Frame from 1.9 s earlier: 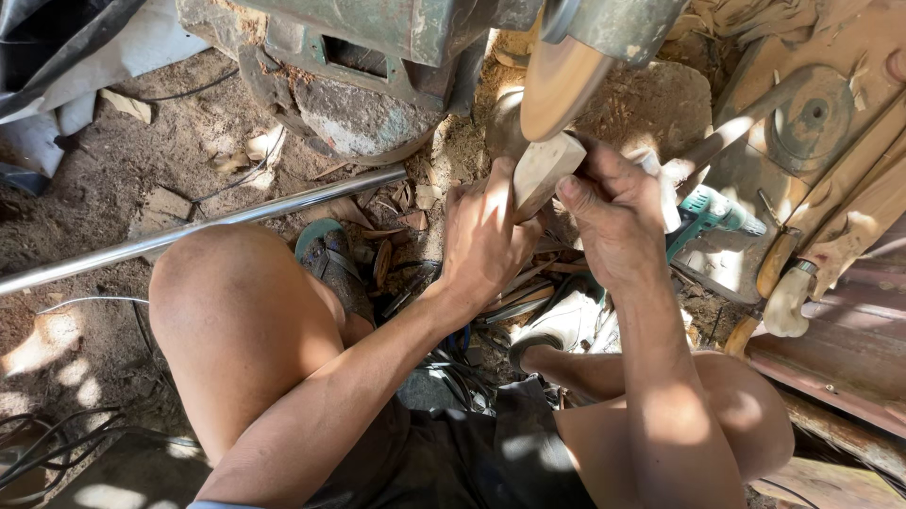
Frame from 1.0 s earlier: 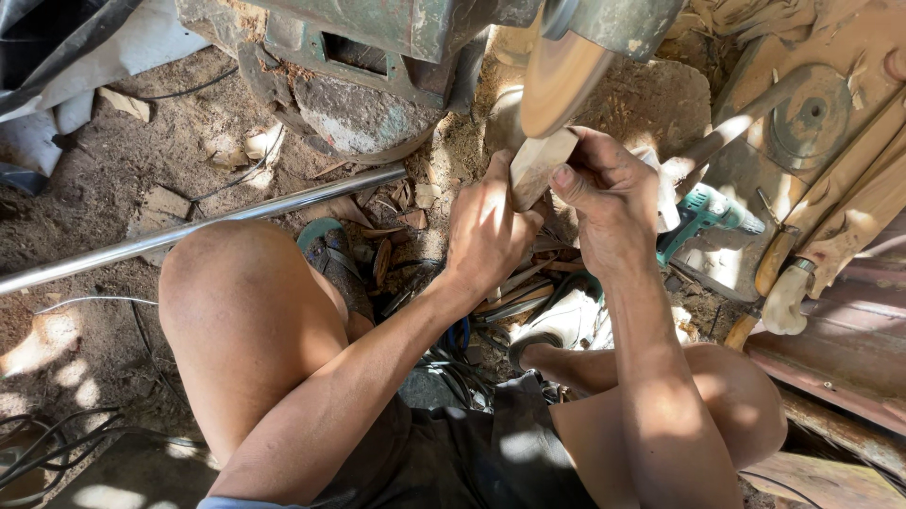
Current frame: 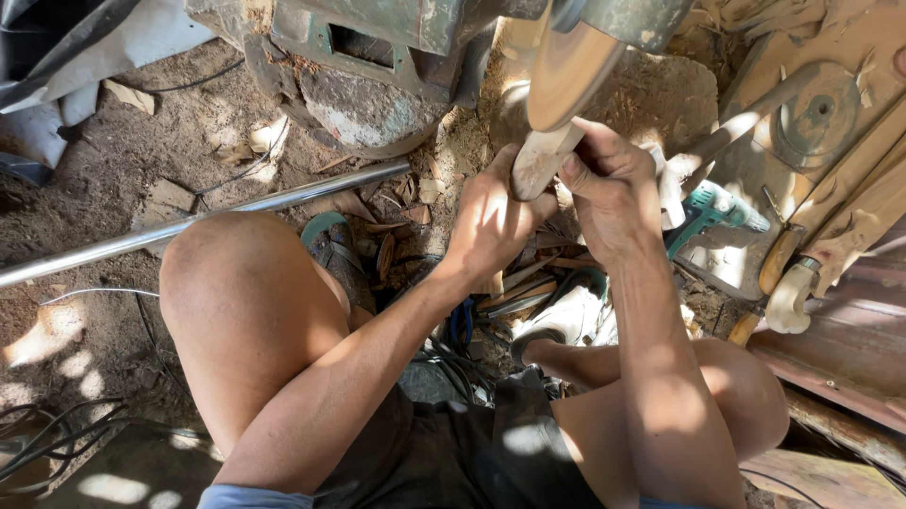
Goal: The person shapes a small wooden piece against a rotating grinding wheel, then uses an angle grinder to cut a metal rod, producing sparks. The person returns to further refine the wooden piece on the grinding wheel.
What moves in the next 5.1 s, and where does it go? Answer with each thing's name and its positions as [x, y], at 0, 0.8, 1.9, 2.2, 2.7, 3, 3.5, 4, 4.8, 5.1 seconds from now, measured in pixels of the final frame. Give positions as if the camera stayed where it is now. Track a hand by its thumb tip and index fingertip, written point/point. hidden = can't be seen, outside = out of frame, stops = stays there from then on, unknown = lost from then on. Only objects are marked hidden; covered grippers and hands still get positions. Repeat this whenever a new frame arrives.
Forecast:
left hand: [550, 200]/[531, 156] [550, 198]/[529, 155] [560, 197]/[538, 155] [556, 186]/[530, 137] [550, 187]/[525, 149] [544, 188]/[544, 149] [553, 185]/[536, 161] [524, 183]/[536, 173] [536, 188]/[519, 156] [540, 194]/[520, 143]
right hand: [561, 159]/[562, 119] [561, 157]/[559, 126] [563, 154]/[559, 119] [557, 154]/[558, 130] [556, 153]/[555, 144] [552, 161]/[548, 137] stops

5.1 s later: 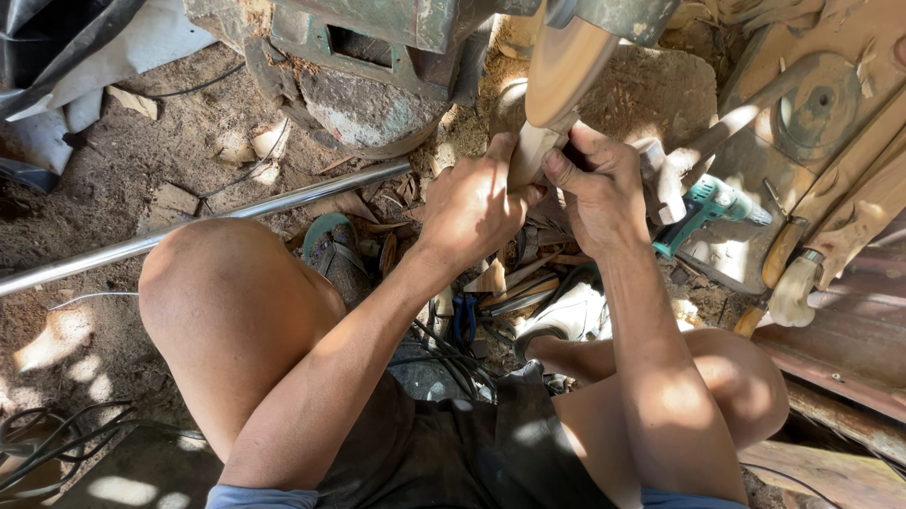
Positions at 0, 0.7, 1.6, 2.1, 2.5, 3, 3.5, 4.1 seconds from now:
left hand: [529, 192]/[508, 141] [529, 190]/[509, 145] [544, 182]/[514, 145] [531, 196]/[509, 133] [524, 195]/[521, 161] [528, 157]/[543, 161] [542, 194]/[539, 149] [540, 186]/[537, 151]
right hand: [548, 155]/[543, 132] [540, 155]/[537, 124] [544, 156]/[540, 117] [530, 161]/[525, 122] [519, 159]/[520, 123] [528, 156]/[523, 131] [526, 149]/[517, 124] [525, 151]/[521, 116]

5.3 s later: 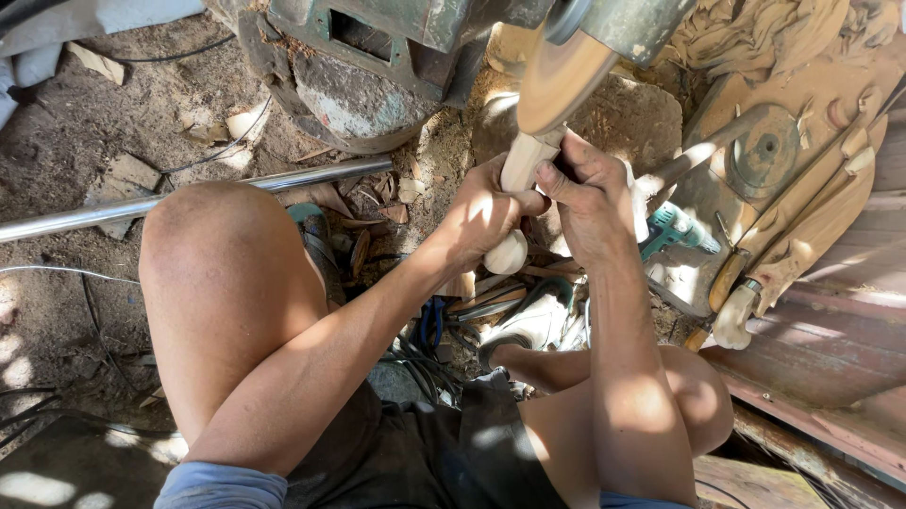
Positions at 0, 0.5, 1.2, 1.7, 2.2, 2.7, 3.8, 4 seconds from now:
pale carved wooden handle: [520, 178] [524, 168] stops
left hand: [539, 200]/[542, 164] [534, 197]/[521, 167] [526, 196]/[496, 159] [529, 194]/[502, 158] [504, 195]/[505, 145] [510, 197]/[513, 143] [520, 188]/[509, 144] [529, 195]/[523, 140]

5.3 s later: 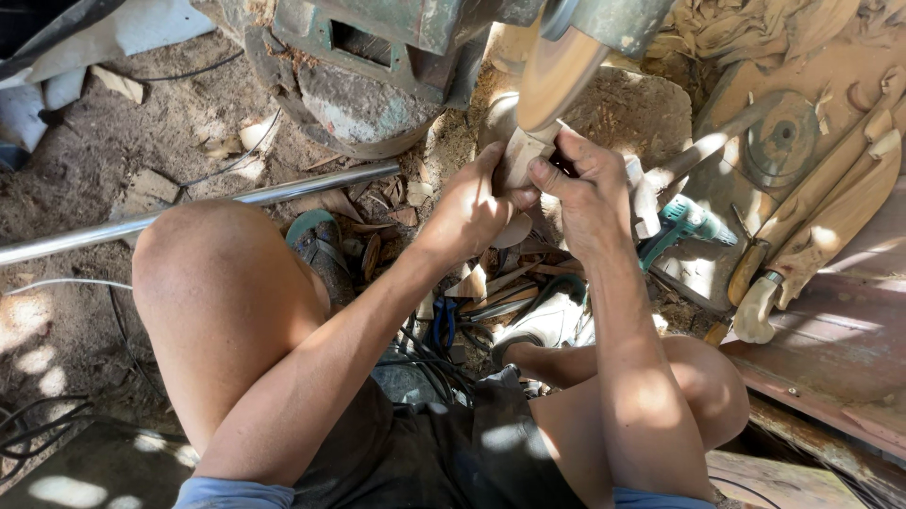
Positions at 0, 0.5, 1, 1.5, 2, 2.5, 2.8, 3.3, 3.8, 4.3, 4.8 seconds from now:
pale carved wooden handle: [520, 170] [521, 175] [540, 185] [542, 181] [523, 174] [519, 173] [519, 167] stops
left hand: [543, 190]/[505, 140] [540, 193]/[512, 145] [526, 214]/[533, 174] [554, 204]/[526, 147] [535, 201]/[505, 150] [534, 198]/[509, 148] [520, 203]/[494, 153] [534, 199]/[525, 169] [536, 189]/[523, 147] [541, 196]/[516, 148] [546, 186]/[515, 149]
right hand: [530, 167]/[529, 137] [534, 168]/[531, 137] [532, 200]/[562, 148] [543, 183]/[561, 142] [544, 167]/[541, 131] [540, 163]/[539, 132] [531, 161]/[536, 128] [542, 166]/[541, 133] stops

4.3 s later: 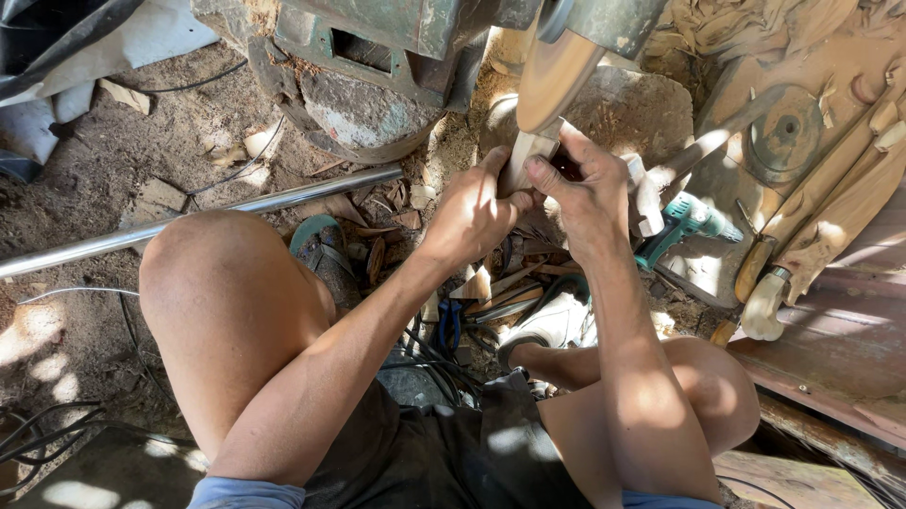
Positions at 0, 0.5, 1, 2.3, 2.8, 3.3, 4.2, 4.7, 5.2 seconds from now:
pale carved wooden handle: [522, 165] [520, 164] [582, 172] [588, 131] [585, 190] [559, 187] [538, 175] [533, 176] [531, 179]
left hand: [536, 194]/[511, 147] [541, 184]/[510, 147] [606, 205]/[580, 165] [617, 130]/[611, 124] [614, 193]/[609, 151] [591, 227]/[583, 186] [521, 216]/[532, 181] [532, 213]/[522, 161] [541, 211]/[525, 162]
right hand: [530, 167]/[536, 130] [534, 166]/[535, 134] [590, 245]/[602, 182] [603, 131]/[610, 129] [610, 209]/[606, 153] [607, 181]/[579, 156] [561, 184]/[559, 136] [545, 184]/[549, 140] [539, 188]/[545, 143]

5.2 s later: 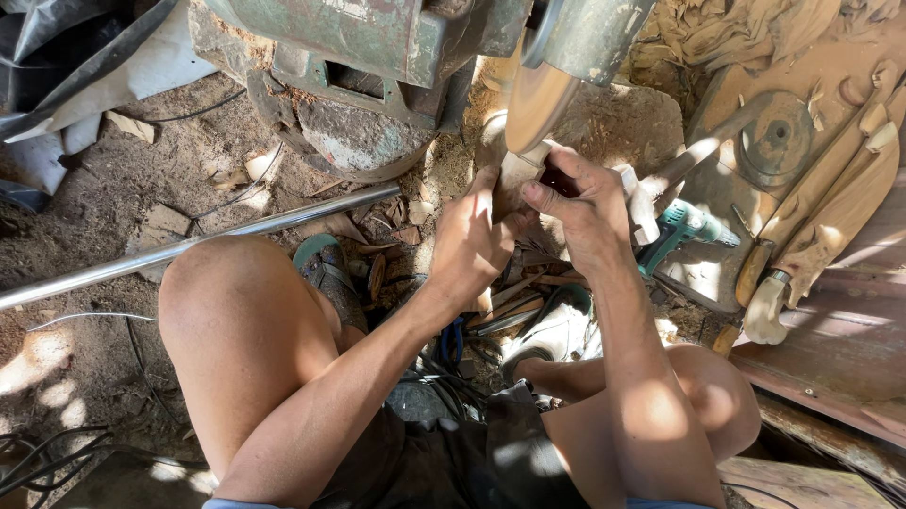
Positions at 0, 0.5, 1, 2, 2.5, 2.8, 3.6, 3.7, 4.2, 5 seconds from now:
pale carved wooden handle: [515, 185] [513, 189] [517, 195] [515, 203] [514, 207] [515, 190] [517, 186] [518, 186] [536, 188] [520, 183]
left hand: [525, 215]/[509, 170] [534, 211]/[505, 164] [534, 209]/[515, 173] [533, 210]/[498, 170] [526, 211]/[513, 177] [484, 201]/[506, 166] [511, 200]/[516, 175] [497, 212]/[507, 167] [540, 220]/[522, 177] [516, 201]/[523, 207]
right hand: [522, 194]/[527, 151] [527, 185]/[528, 149] [533, 183]/[533, 145] [525, 183]/[525, 146] [526, 186]/[525, 147] [518, 183]/[518, 151] [525, 186]/[530, 152] [530, 188]/[530, 149] [545, 215]/[559, 154] [533, 186]/[539, 145]

